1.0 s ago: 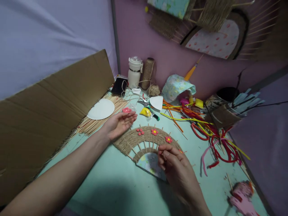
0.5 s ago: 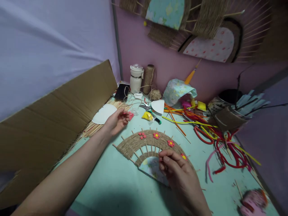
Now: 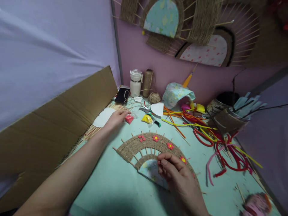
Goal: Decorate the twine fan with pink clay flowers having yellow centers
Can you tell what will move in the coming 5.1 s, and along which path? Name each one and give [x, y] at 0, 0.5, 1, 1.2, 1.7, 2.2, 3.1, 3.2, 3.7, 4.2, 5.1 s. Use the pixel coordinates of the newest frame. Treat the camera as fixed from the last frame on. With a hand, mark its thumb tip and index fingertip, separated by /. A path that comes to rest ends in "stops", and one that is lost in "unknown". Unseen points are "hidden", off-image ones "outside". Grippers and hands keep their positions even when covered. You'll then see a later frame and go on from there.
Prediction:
bag of pink clay: [129, 119] [147, 126] [157, 143] [157, 145] [161, 144] [161, 145] [159, 142] [158, 140] [129, 117] stops
small pink clay piece: hidden hidden hidden hidden hidden hidden hidden hidden [173, 149] [162, 151] [159, 150]
left hand: [130, 113]/[130, 113] [146, 129]/[147, 122] [154, 145]/[161, 137] [155, 149]/[162, 141] [162, 147]/[165, 140] unknown
right hand: [161, 158]/[158, 158] [170, 153]/[168, 148] [171, 151]/[166, 147] [167, 151]/[162, 146] [170, 152]/[166, 147] [168, 153]/[164, 147] [169, 152]/[167, 152] [171, 151]/[169, 151] [173, 150]/[173, 149] [162, 152]/[160, 151] [160, 154]/[157, 153]

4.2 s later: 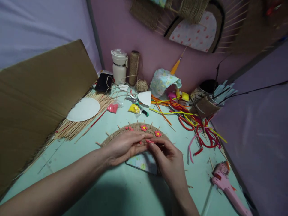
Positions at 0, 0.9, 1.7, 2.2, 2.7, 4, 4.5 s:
left hand: [149, 135]/[155, 136] [150, 141]/[154, 131] [136, 130]/[140, 125] [106, 111]/[111, 106] [95, 100]/[97, 110] [98, 106]/[96, 106] [100, 108]/[98, 106]
right hand: [150, 143]/[148, 142] [147, 145]/[145, 144] [154, 143]/[154, 145] [122, 107]/[122, 109] [111, 106]/[111, 108] [114, 106]/[111, 107] [118, 103]/[113, 100]

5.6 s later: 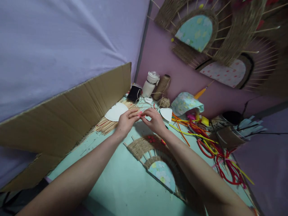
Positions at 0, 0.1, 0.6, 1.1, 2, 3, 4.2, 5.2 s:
left hand: [141, 117]/[139, 110] [141, 117]/[139, 110] [142, 117]/[139, 113] [138, 114]/[137, 113] [135, 112]/[135, 114] [135, 118]/[136, 114] [148, 121]/[164, 127] [145, 120]/[162, 128]
right hand: [141, 116]/[140, 117] [141, 117]/[140, 117] [145, 113]/[143, 115] [142, 114]/[142, 117] [143, 113]/[143, 115] [142, 114]/[143, 112] [147, 160]/[156, 137] [141, 163]/[151, 137]

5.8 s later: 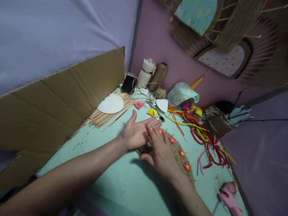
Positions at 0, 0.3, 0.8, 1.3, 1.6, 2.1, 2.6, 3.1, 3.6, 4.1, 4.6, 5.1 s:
twine fan with pink flowers: [178, 157] [178, 157] [178, 157] [178, 157] [178, 157] [178, 157] [178, 157] [178, 157] [178, 157] [178, 157] [178, 157] [170, 142]
left hand: [136, 111]/[157, 119] [136, 111]/[156, 119] [151, 127]/[155, 121] [149, 122]/[152, 122] [152, 129]/[148, 129] [148, 129]/[149, 125] [149, 130]/[149, 126] [148, 130]/[148, 127] [147, 130]/[148, 125] [137, 132]/[146, 126] [133, 136]/[145, 129] [138, 136]/[147, 129]
right hand: [134, 157]/[146, 127] [135, 158]/[145, 128] [167, 151]/[178, 130] [173, 158]/[175, 142] [171, 162]/[172, 145] [172, 162]/[172, 146] [172, 163]/[171, 148] [171, 163]/[169, 149] [171, 163]/[169, 150] stops

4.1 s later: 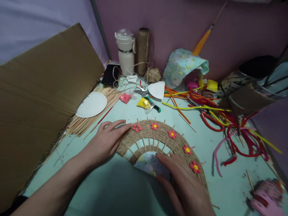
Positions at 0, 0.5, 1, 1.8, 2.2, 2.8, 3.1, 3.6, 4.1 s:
left hand: [120, 134]/[132, 125] [119, 139]/[133, 127] [123, 138]/[133, 128] [135, 142]/[146, 133] [134, 143]/[143, 134] [132, 137]/[142, 128] [130, 136]/[141, 127] [129, 133]/[139, 123] [129, 135]/[139, 125]
right hand: [161, 176]/[159, 157] [162, 176]/[159, 158] [160, 177]/[158, 159] [156, 175]/[153, 158] [156, 174]/[153, 157] [156, 174]/[152, 157] [155, 174]/[151, 156] stops

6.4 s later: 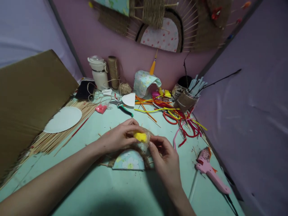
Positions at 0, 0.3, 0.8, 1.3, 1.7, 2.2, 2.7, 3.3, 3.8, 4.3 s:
bag of yellow clay: [141, 138] [143, 139] [143, 141] [142, 140] [142, 141] [141, 140] [116, 108] [114, 110] stops
small yellow clay piece: hidden hidden hidden hidden [148, 147] [148, 146] [158, 138] [143, 139] [139, 135] hidden
left hand: [139, 139]/[146, 133] [139, 138]/[146, 135] [139, 142]/[146, 136] [140, 139]/[146, 135] [142, 143]/[147, 140] [139, 141]/[146, 137] [116, 110]/[117, 106] [148, 134]/[150, 139] [144, 137]/[145, 130] [144, 149]/[148, 133]
right hand: [151, 142]/[149, 140] [149, 143]/[148, 141] [156, 142]/[155, 143] [151, 145]/[147, 140] [148, 148]/[148, 146] [148, 148]/[147, 148] [157, 138]/[156, 137] [148, 146]/[142, 139] [152, 145]/[148, 138] [146, 148]/[139, 142]

